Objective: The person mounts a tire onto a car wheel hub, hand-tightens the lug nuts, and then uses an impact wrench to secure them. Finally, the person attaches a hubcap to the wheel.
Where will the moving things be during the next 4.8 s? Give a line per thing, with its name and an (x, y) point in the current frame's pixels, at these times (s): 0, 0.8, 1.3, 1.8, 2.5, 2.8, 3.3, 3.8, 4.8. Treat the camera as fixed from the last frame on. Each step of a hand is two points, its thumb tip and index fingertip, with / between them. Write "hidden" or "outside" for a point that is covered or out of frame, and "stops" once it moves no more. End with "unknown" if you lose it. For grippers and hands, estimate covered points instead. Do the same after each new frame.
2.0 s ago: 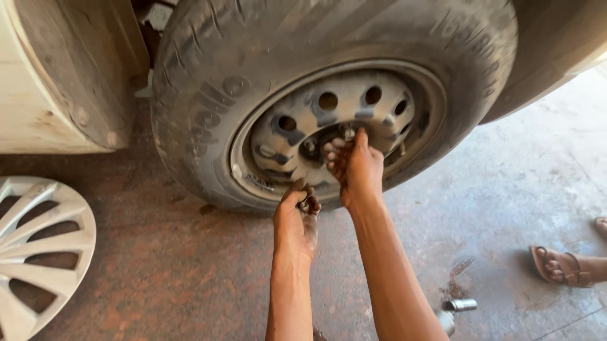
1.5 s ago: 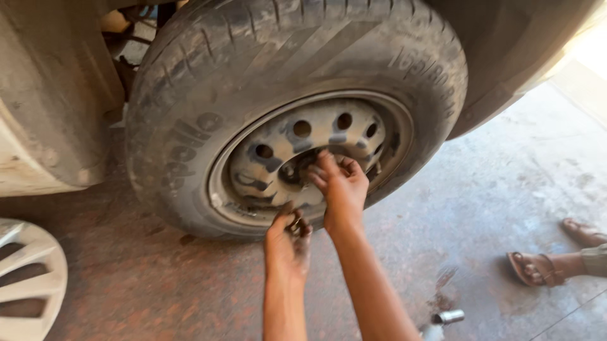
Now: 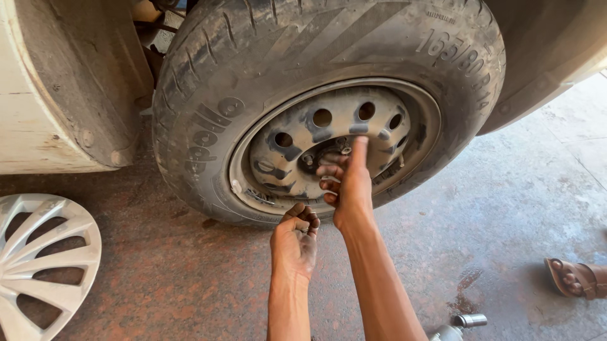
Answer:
metal socket: (469, 320) (469, 320) (469, 320) (469, 320) (469, 320) (469, 320) (469, 320) (469, 320) (490, 278)
steel lug nut: hidden (303, 207) (300, 202) (299, 198) (311, 164) (312, 160) (315, 156) stops
left hand: (305, 222)/(301, 207) (298, 197)/(304, 203) (290, 200)/(301, 194) (286, 194)/(298, 189) (288, 201)/(300, 197) (285, 205)/(299, 201) (281, 211)/(296, 206) (293, 214)/(304, 209) (407, 258)/(408, 265)
right hand: (361, 143)/(330, 159) (361, 144)/(340, 161) (359, 144)/(336, 166) (302, 202)/(308, 183) (307, 174)/(318, 169) (310, 164)/(313, 174) (331, 158)/(302, 168) (333, 157)/(311, 171) (468, 282)/(483, 273)

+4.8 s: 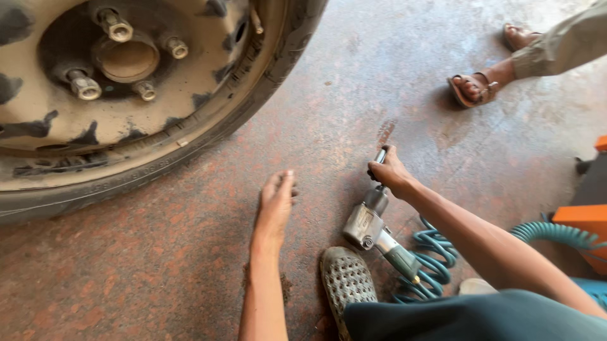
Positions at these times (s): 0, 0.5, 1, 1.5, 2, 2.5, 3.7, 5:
pneumatic impact wrench: (370, 227) (368, 222) (360, 261) (314, 263) (280, 275) (252, 244) (188, 218) (176, 212)
metal socket: (379, 158) (273, 188) (227, 241) hidden outside outside hidden hidden
teal coiled air hose: (432, 260) (432, 260) (432, 224) (424, 309) outside (367, 319) (280, 309) (265, 311)
left hand: (291, 174)/(297, 179) (276, 174)/(280, 162) (259, 173)/(270, 177) (168, 176)/(189, 168) (148, 194)/(173, 184) (133, 189)/(165, 191) (12, 141)/(78, 169) (12, 132)/(63, 132)
right hand: (369, 163)/(382, 147) (380, 263)/(389, 219) (392, 266)/(372, 234) (371, 265)/(317, 225) (308, 310)/(275, 250) (309, 280)/(280, 224) (241, 243)/(211, 206) (206, 238)/(195, 205)

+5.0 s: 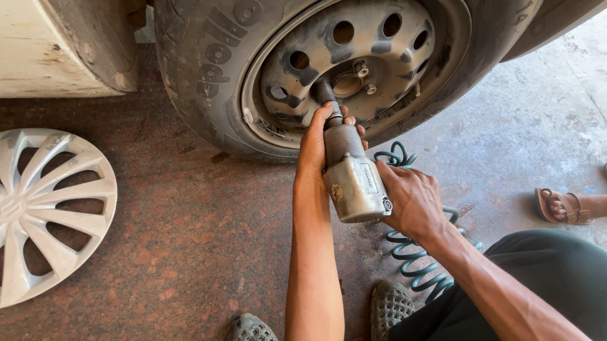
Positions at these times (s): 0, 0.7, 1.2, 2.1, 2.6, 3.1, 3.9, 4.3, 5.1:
pneumatic impact wrench: (355, 180) (401, 184) (406, 176) (402, 181) (388, 194) (360, 178) (364, 182) (377, 197) (363, 189)
metal socket: (328, 99) (372, 102) (378, 101) (376, 106) (346, 102) (327, 96) (335, 90) (344, 107) (337, 117)
teal coiled air hose: (417, 251) (433, 255) (438, 251) (467, 240) (459, 244) (444, 241) (447, 227) (458, 237) (461, 229)
left hand: (332, 103)/(343, 111) (368, 112)/(392, 118) (383, 108)/(393, 121) (378, 113)/(391, 122) (346, 115)/(370, 126) (320, 99)/(340, 114) (331, 96)/(347, 109) (339, 114)/(360, 126) (335, 120)/(348, 133)
right hand: (371, 202)/(379, 178) (424, 217)/(418, 177) (422, 207)/(420, 172) (427, 181)/(426, 170) (409, 207)/(408, 182) (391, 198)/(386, 160) (398, 184)/(395, 169) (406, 202)/(402, 178) (391, 189)/(390, 180)

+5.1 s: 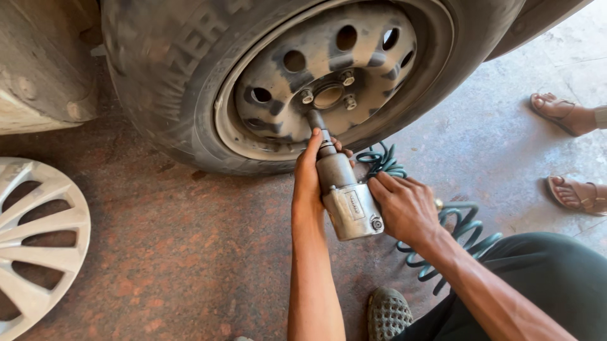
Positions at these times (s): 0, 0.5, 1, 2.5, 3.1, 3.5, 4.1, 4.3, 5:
pneumatic impact wrench: (349, 201) (388, 197) (386, 186) (375, 194) (350, 196) (340, 202) (361, 207) (371, 200) (350, 196)
metal socket: (319, 127) (353, 101) (357, 107) (337, 121) (314, 124) (307, 123) (324, 122) (340, 124) (322, 122)
teal coiled air hose: (451, 237) (442, 262) (444, 256) (455, 248) (444, 241) (446, 237) (434, 256) (442, 256) (445, 242)
left hand: (317, 130)/(330, 143) (344, 114)/(373, 122) (352, 109)/(373, 124) (325, 127)/(353, 137) (304, 129)/(328, 136) (302, 125)/(321, 137) (318, 122)/(340, 135) (332, 127)/(357, 137) (312, 123)/(334, 135)
right hand: (378, 199)/(377, 190) (419, 200)/(410, 181) (411, 203)/(410, 173) (402, 209)/(392, 172) (380, 203)/(377, 184) (373, 207)/(368, 188) (394, 208)/(387, 190) (408, 211)/(396, 183) (381, 205)/(378, 185)

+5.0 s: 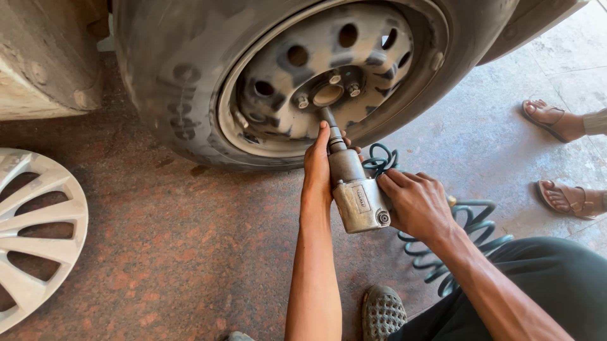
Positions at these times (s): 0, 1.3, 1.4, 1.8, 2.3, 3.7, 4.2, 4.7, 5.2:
metal socket: (330, 123) (314, 122) (317, 123) (317, 119) (316, 113) (314, 119) (326, 121) (320, 121) (331, 122)
teal coiled air hose: (451, 242) (443, 243) (442, 241) (455, 233) (449, 225) (450, 230) (443, 239) (456, 232) (446, 239)
left hand: (321, 123)/(342, 136) (314, 116)/(330, 133) (313, 119)/(331, 135) (306, 122)/(330, 132) (306, 111)/(328, 123) (315, 112)/(325, 133) (322, 114)/(330, 131) (319, 112)/(326, 131) (326, 120)/(341, 130)
right hand: (387, 206)/(384, 185) (381, 207)/(375, 187) (383, 206)/(376, 185) (377, 207)/(369, 173) (376, 192)/(378, 183) (380, 202)/(371, 177) (387, 200)/(381, 179) (384, 201)/(379, 179) (393, 197)/(384, 175)

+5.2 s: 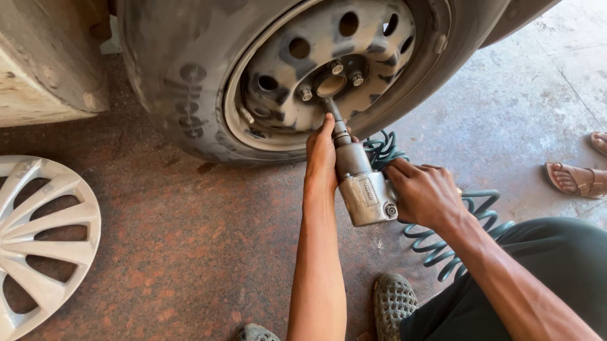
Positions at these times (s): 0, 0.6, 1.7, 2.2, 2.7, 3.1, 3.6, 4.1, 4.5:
pneumatic impact wrench: (364, 189) (357, 190) (357, 187) (350, 237) (342, 263) (341, 273) (309, 282) (313, 279) (341, 269)
metal socket: (334, 115) (324, 115) (323, 111) (315, 176) (302, 208) (308, 218) (287, 233) (295, 216) (323, 206)
silver plastic hubcap: (21, 239) (21, 239) (21, 239) (21, 239) (21, 239) (21, 239) outside outside (131, 285)
teal coiled air hose: (453, 227) (457, 224) (455, 221) (426, 212) (429, 219) (408, 203) (363, 214) stops
left hand: (329, 113)/(344, 123) (327, 107)/(331, 123) (327, 105)/(329, 119) (318, 173)/(324, 182) (312, 207)/(303, 218) (286, 216)/(275, 222) (73, 301)/outside (152, 253)/(130, 266) (31, 336)/outside
right hand: (398, 188)/(389, 166) (388, 191)/(388, 181) (386, 188)/(387, 175) (381, 237)/(364, 210) (356, 251)/(341, 237) (368, 276)/(340, 249) (306, 235)/(292, 216) (298, 262)/(292, 250) (253, 253)/(252, 243)

